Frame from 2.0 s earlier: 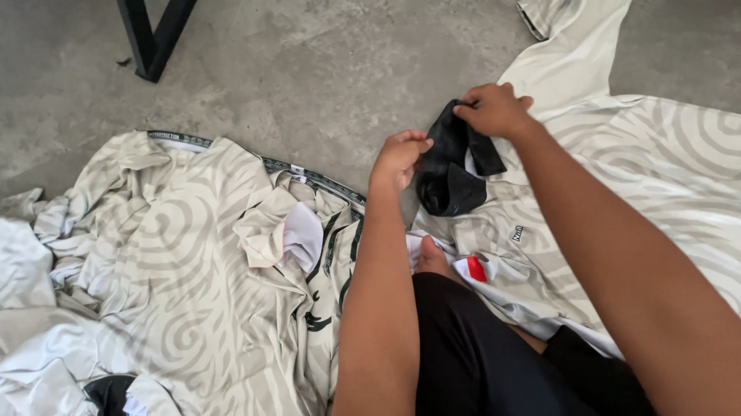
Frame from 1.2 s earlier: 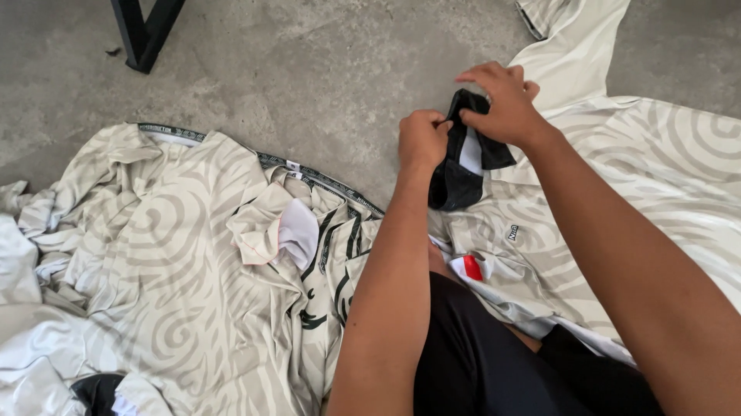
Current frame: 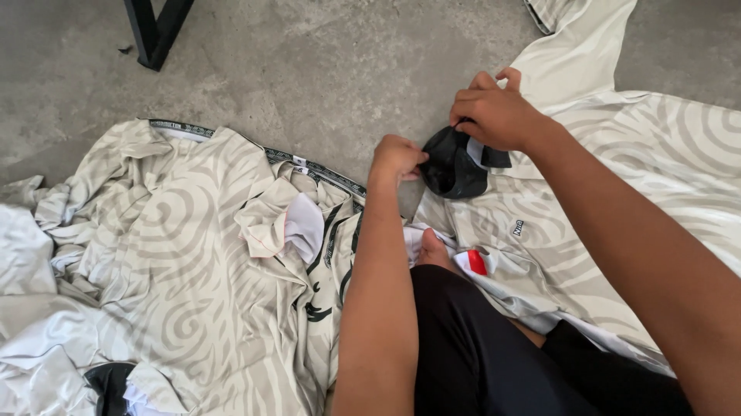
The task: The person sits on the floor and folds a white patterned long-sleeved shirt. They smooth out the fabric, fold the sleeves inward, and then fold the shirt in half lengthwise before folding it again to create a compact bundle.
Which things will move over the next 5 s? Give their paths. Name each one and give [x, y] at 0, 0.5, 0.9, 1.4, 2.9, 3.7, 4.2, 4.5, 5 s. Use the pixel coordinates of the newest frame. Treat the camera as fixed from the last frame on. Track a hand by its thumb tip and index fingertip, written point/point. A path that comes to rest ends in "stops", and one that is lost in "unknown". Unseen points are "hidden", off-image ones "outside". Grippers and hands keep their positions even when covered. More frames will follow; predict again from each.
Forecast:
white swirl-patterned shirt with black collar: [623, 187] [621, 188] [620, 189] [631, 204] [625, 208] [635, 219] stops
left hand: [428, 155]/[424, 155] [436, 133]/[418, 137] [447, 148]/[438, 143] [443, 142]/[432, 139] [437, 199]/[420, 200] [437, 164]/[433, 158] [434, 175]/[447, 152] [443, 179]/[446, 166] [453, 141]/[440, 173]
right hand: [462, 125]/[460, 129] [463, 119]/[460, 120] [453, 126]/[450, 117] [461, 187]/[464, 177] [459, 219]/[461, 201] [473, 193]/[476, 192] [475, 197]/[480, 192] [466, 204]/[475, 191] [476, 195]/[479, 190]

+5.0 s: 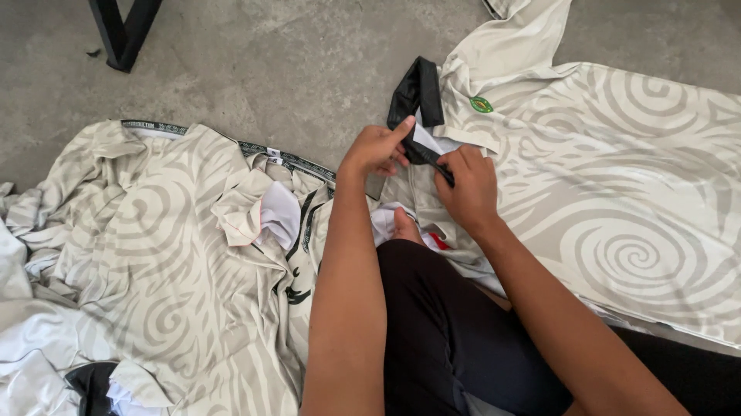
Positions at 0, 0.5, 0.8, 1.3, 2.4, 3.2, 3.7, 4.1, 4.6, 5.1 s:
left hand: [414, 120]/[405, 152] [398, 141]/[394, 139] [400, 132]/[393, 140] [400, 128]/[388, 125] [407, 158]/[413, 152] [404, 158]/[409, 142] [394, 144]/[399, 136] [395, 143]/[394, 125] [386, 139]/[388, 140] [393, 142]/[383, 138]
right hand: [439, 171]/[441, 165] [435, 196]/[434, 180] [436, 196]/[433, 189] [444, 193]/[438, 183] [447, 183]/[451, 168] [460, 167]/[463, 156] [462, 166]/[462, 159] [462, 166]/[466, 160] stops

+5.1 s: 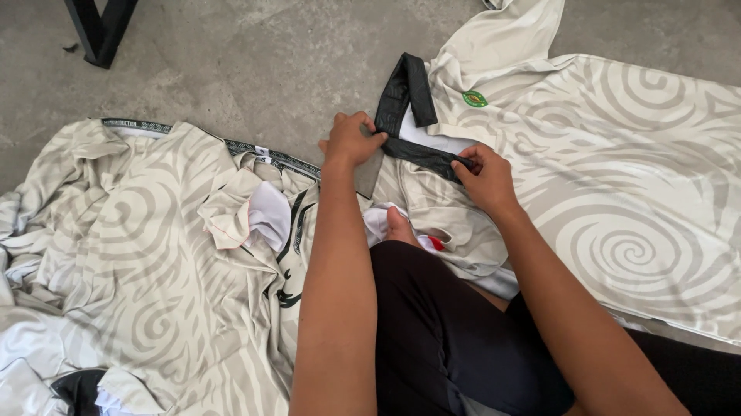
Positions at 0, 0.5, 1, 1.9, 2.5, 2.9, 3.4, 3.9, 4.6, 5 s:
left hand: [384, 139]/[374, 135] [392, 147]/[370, 133] [390, 145]/[372, 134] [379, 126]/[370, 128] [405, 142]/[393, 151] [414, 145]/[414, 141] [418, 145]/[413, 133] [411, 138]/[400, 138] [412, 133]/[402, 138] [412, 124]/[404, 127]
right hand: [455, 165]/[460, 160] [396, 198]/[402, 159] [433, 199]/[449, 164] [455, 183]/[462, 158] [449, 175]/[451, 168] [459, 164]/[468, 128] [458, 140]/[459, 136] [464, 131]/[462, 113] [456, 120]/[455, 117] [433, 152]/[429, 130]

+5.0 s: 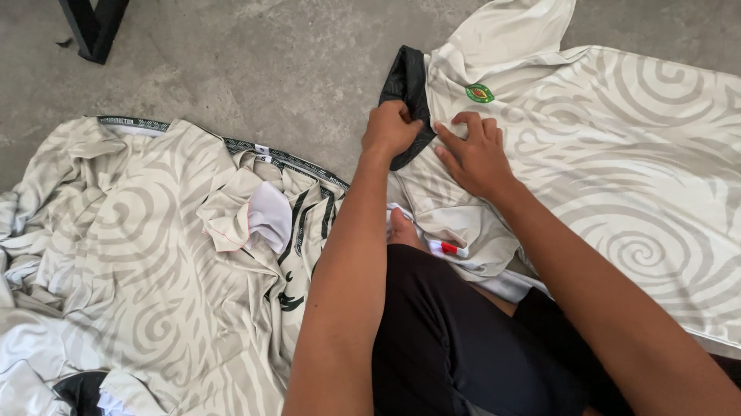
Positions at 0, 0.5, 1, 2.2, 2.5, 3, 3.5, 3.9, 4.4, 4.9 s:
white swirl-patterned shirt with black collar: [580, 168] [580, 170] [580, 166] [584, 159] [584, 157] stops
left hand: [418, 120]/[410, 123] [414, 101]/[406, 104] [420, 105]/[408, 105] [402, 50]/[403, 59] [408, 50]/[407, 57] [410, 38]/[394, 44] [403, 50]/[401, 47] [398, 49]/[402, 39] [401, 67]/[390, 74] [413, 50]/[402, 59]
right hand: [439, 150]/[435, 126] [438, 153]/[435, 127] [422, 122]/[421, 96] [417, 130]/[420, 99] [416, 128]/[421, 99] [418, 127]/[425, 103] [417, 128]/[426, 106] [417, 129]/[422, 104] stops

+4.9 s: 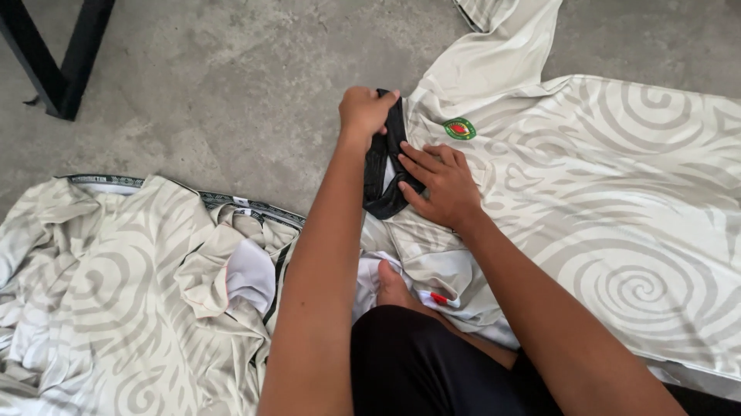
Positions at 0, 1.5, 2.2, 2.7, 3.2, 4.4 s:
left hand: [391, 96]/[382, 103] [405, 165]/[390, 161] [410, 180]/[395, 168] [400, 181]/[397, 187] [396, 182]/[398, 186] [391, 187]/[385, 190]
right hand: [401, 183]/[398, 156] [424, 183]/[402, 153] [422, 167]/[409, 148] [427, 172]/[412, 146] [426, 172]/[415, 142] [416, 178]/[397, 158]

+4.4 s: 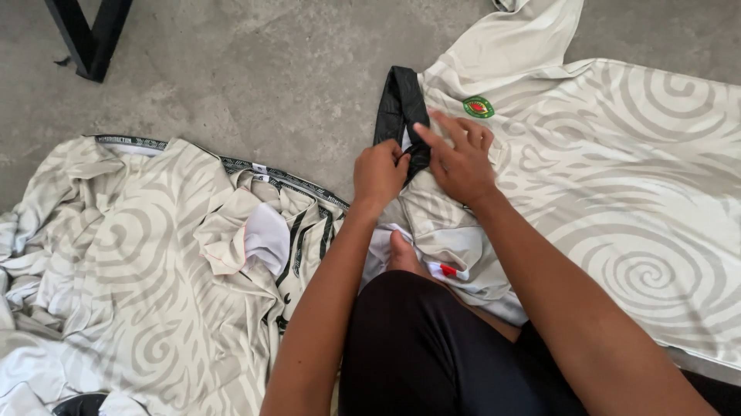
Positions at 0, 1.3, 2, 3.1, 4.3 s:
white swirl-patterned shirt with black collar: [591, 184] [591, 174] [591, 171] [599, 172] [584, 163]
left hand: [407, 157]/[401, 160] [412, 81]/[405, 62] [414, 60]/[395, 56] [410, 59]/[400, 51] [417, 111]/[406, 67]
right hand: [433, 149]/[416, 126] [434, 153]/[421, 134] [434, 151]/[424, 133] [435, 152]/[417, 128] [416, 103]/[412, 75]

